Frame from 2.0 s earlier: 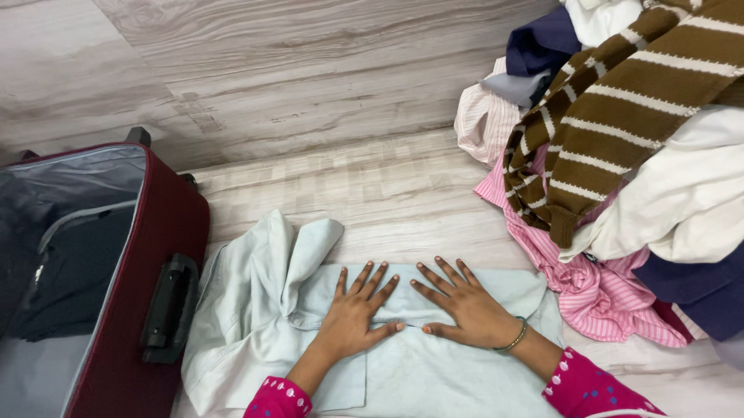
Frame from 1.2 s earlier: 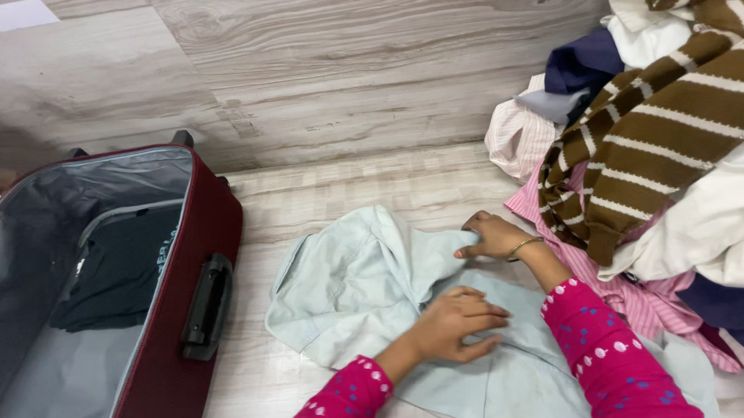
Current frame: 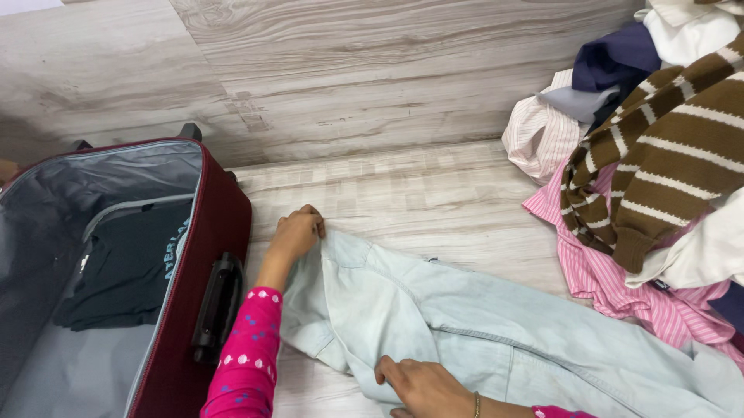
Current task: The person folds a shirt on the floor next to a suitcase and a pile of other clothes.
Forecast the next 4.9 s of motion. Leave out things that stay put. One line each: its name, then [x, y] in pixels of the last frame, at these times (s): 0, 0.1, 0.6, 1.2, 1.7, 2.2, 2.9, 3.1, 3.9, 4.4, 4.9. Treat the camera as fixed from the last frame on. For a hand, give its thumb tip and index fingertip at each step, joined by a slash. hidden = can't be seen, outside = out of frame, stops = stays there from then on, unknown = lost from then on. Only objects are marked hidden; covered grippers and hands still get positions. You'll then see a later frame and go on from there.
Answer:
light blue denim shirt: [482, 343] [483, 343] [491, 351] [491, 343] [485, 344] [480, 345] [433, 287] [420, 280] [420, 280] [415, 262] [416, 258]
left hand: [312, 231]/[322, 234] [335, 233]/[350, 222] [366, 230]/[365, 227] [378, 232]/[360, 236] [422, 246]/[427, 227] [440, 304]/[434, 259] [346, 215]/[337, 190] [338, 203]/[327, 179] [359, 251]/[361, 221] [338, 199]/[326, 182] [360, 231]/[365, 201]
right hand: [397, 409]/[380, 377] [399, 403]/[386, 377] [484, 279]/[500, 293] [486, 320]/[495, 266] [494, 323]/[499, 278] [469, 348]/[463, 299] [392, 276]/[403, 234] [381, 262]/[392, 223] [410, 282]/[402, 247] [380, 265]/[376, 246] [387, 240]/[388, 238]

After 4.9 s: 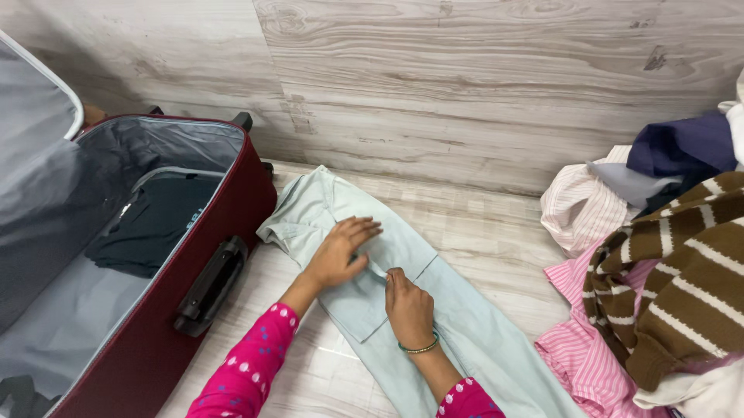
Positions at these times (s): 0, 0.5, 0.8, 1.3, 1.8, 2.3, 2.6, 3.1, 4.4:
light blue denim shirt: [413, 304] [415, 309] [414, 309] [419, 308] [419, 308] [435, 324] [438, 315] [426, 321] [404, 331]
left hand: [364, 260]/[378, 232] [352, 256]/[363, 238] [363, 276]/[369, 240] [406, 253]/[408, 223] [314, 249]/[308, 224] [321, 235]/[312, 215] [331, 217]/[318, 196] [420, 298]/[427, 273] [452, 368]/[459, 318]
right hand: [388, 277]/[390, 275] [388, 276]/[392, 274] [389, 277]/[392, 278] [376, 288]/[398, 254] [385, 297]/[405, 264] [398, 313]/[420, 278] [389, 304]/[414, 272] [394, 312]/[413, 273] outside/[456, 404]

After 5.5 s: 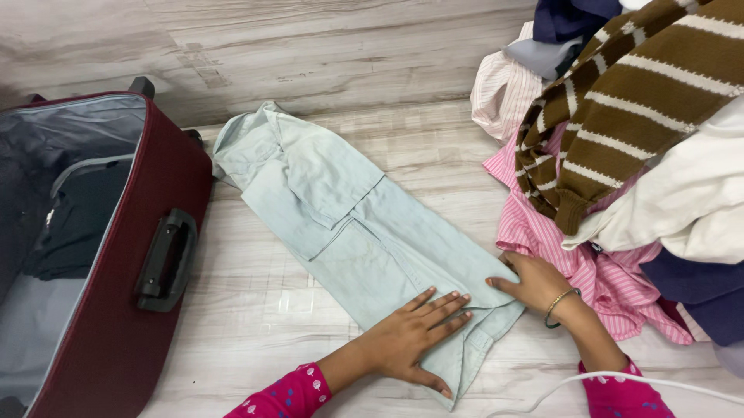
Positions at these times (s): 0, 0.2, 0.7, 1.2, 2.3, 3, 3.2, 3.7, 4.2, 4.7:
light blue denim shirt: [370, 246] [368, 247] [369, 246] [368, 246] [358, 230] [375, 247] [401, 266] [372, 247] [348, 242] [347, 234]
left hand: [449, 387]/[464, 312] [437, 319]/[444, 297] [441, 330]/[440, 308] [469, 329]/[474, 274] [442, 251]/[465, 243] [486, 320]/[501, 281] [495, 333]/[530, 290] [371, 226]/[421, 217] [345, 201]/[398, 199] [333, 195]/[387, 196]
right hand: [489, 283]/[501, 266] [495, 291]/[506, 283] [499, 284]/[506, 278] [498, 295]/[512, 256] [468, 276]/[476, 254] [522, 315]/[502, 281] [571, 339]/[561, 300] [407, 257]/[426, 212] [342, 288]/[360, 222] [335, 269]/[355, 212]

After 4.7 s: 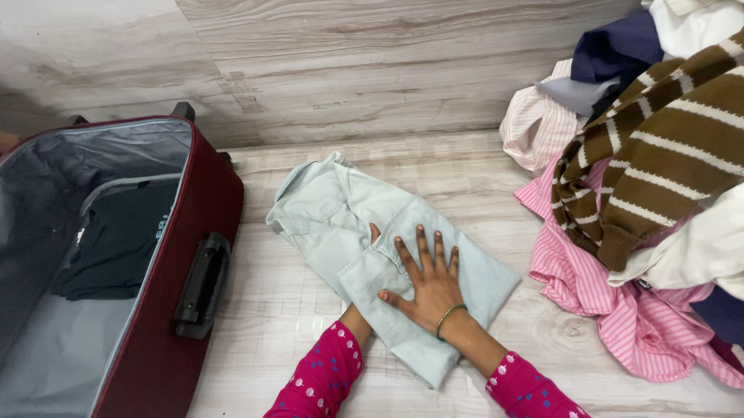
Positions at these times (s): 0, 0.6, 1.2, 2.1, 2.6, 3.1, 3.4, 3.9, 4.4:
light blue denim shirt: [389, 261] [392, 260] [392, 260] [457, 294] [475, 297] [405, 271] [417, 286] [444, 218] [445, 292]
left hand: [375, 222]/[426, 223] [393, 230]/[400, 195] [431, 260]/[431, 227] [483, 272]/[467, 238] [430, 262]/[458, 250] [411, 328]/[426, 317] [416, 329]/[439, 322] [461, 357]/[488, 347] [387, 298]/[410, 276]
right hand: [378, 297]/[398, 240] [378, 302]/[395, 242] [408, 317]/[426, 260] [543, 330]/[542, 329] [540, 273]/[531, 284] [386, 295]/[377, 276] [491, 298]/[484, 286] [449, 204]/[442, 178] [457, 390]/[433, 325]

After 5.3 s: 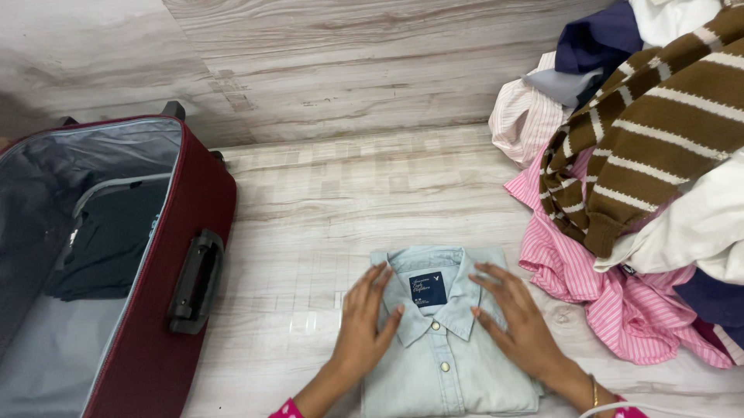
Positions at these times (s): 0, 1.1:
left hand: [400, 307]/[386, 267] [412, 259]/[397, 246]
right hand: [474, 313]/[473, 277] [492, 268]/[512, 254]

